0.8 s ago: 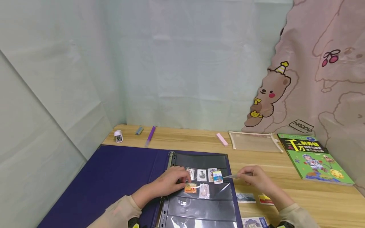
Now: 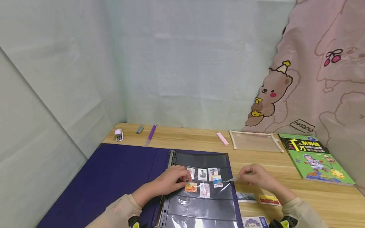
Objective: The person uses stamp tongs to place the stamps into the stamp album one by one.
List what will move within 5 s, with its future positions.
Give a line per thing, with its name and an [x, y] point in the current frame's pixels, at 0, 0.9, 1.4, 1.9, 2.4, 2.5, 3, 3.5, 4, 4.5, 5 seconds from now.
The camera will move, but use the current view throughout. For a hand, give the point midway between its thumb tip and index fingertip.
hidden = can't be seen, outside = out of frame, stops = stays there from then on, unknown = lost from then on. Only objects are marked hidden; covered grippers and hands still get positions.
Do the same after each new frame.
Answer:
metal stamp tongs: [236, 179] [230, 174] [227, 173] [226, 173] [227, 176] [227, 176] [230, 176] [232, 175] [246, 180] [262, 187] [271, 191]
small blue, white and yellow stamp: [217, 181] [216, 183] [216, 184] [216, 185] [216, 189] stops
left hand: [183, 185] [183, 184] [183, 184] [183, 184] [183, 185] [183, 184] [183, 184] [182, 184] [183, 187] [181, 199] [177, 203]
right hand: [233, 179] [227, 174] [222, 173] [222, 174] [222, 177] [223, 177] [227, 176] [230, 175] [243, 180] [259, 188] [269, 194]

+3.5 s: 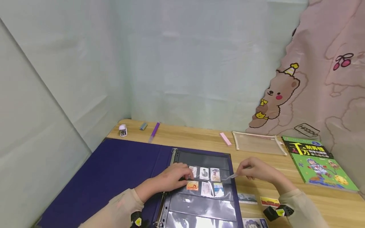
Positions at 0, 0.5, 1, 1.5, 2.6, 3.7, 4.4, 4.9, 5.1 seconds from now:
metal stamp tongs: [234, 175] [248, 181] [264, 189] [273, 193] [272, 196] [271, 196] [276, 192] [266, 188] [254, 186]
gray landscape stamp: [248, 198] [248, 198] [248, 198] [248, 198] [248, 198] [248, 198] [251, 194] [240, 190] [229, 188]
left hand: [184, 183] [185, 185] [183, 197] [179, 201] [177, 203] [178, 203] [179, 200] [179, 198] [179, 197]
right hand: [232, 176] [245, 182] [261, 190] [270, 196] [268, 198] [267, 198] [273, 194] [262, 189] [250, 187]

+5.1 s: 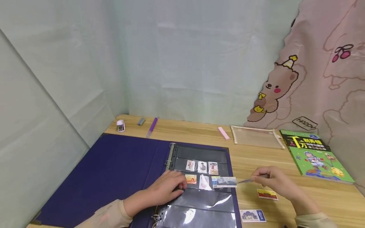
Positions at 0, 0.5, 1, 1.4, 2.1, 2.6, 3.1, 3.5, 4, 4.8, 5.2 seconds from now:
metal stamp tongs: [251, 180] [231, 179] [220, 180] [214, 183] [212, 190] [219, 187] [215, 186] [217, 185] [230, 178] [267, 182] [282, 189]
gray landscape stamp: [226, 182] [210, 182] [199, 184] [194, 187] [193, 194] stops
right hand: [248, 181] [227, 179] [214, 181] [209, 183] [210, 190] [215, 187] [211, 186] [212, 185] [226, 179] [263, 183] [278, 190]

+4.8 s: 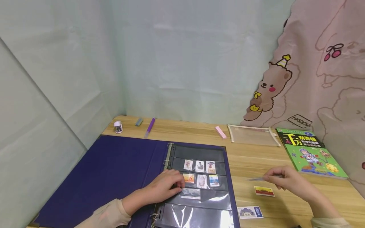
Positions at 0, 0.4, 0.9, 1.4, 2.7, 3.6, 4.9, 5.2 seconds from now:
metal stamp tongs: [263, 179] [278, 185] [291, 189] [293, 192] [283, 189] [281, 180] [245, 177] [239, 179]
yellow and red stamp: [265, 191] [265, 191] [265, 191] [265, 191] [258, 188] [253, 179] [219, 180] [215, 182]
right hand: [260, 180] [275, 187] [288, 189] [291, 192] [281, 190] [279, 181] [243, 178] [236, 180]

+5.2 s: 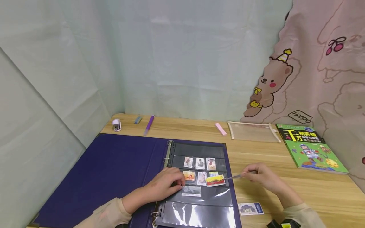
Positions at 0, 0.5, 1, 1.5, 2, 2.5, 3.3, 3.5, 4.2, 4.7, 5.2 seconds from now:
metal stamp tongs: [240, 176] [236, 178] [235, 182] [238, 180] [229, 179] [229, 183] [234, 182] [235, 182] [244, 177] [262, 185] [278, 198]
yellow and red stamp: [216, 181] [213, 183] [212, 187] [213, 188] [213, 188] [213, 192] stops
left hand: [176, 188] [177, 187] [177, 188] [177, 188] [177, 188] [177, 188] [176, 188] [176, 188] [177, 190] [178, 202] [174, 212]
right hand: [237, 177] [233, 179] [232, 182] [235, 181] [226, 180] [225, 183] [232, 181] [233, 181] [242, 177] [261, 186] [277, 199]

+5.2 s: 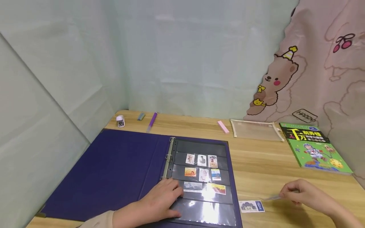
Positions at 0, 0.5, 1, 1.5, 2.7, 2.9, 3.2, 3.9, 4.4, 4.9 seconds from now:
metal stamp tongs: [279, 196] [284, 202] [277, 201] [270, 201] [283, 192] [286, 189] [286, 182] [263, 173] [242, 176] [229, 180]
white and blue building stamp: [252, 206] [252, 206] [249, 206] [245, 206] [253, 199] [255, 195] [254, 187] [232, 180] [214, 184] [202, 190]
right hand: [278, 198] [283, 203] [276, 201] [269, 201] [281, 193] [284, 189] [284, 182] [261, 173] [240, 176] [226, 181]

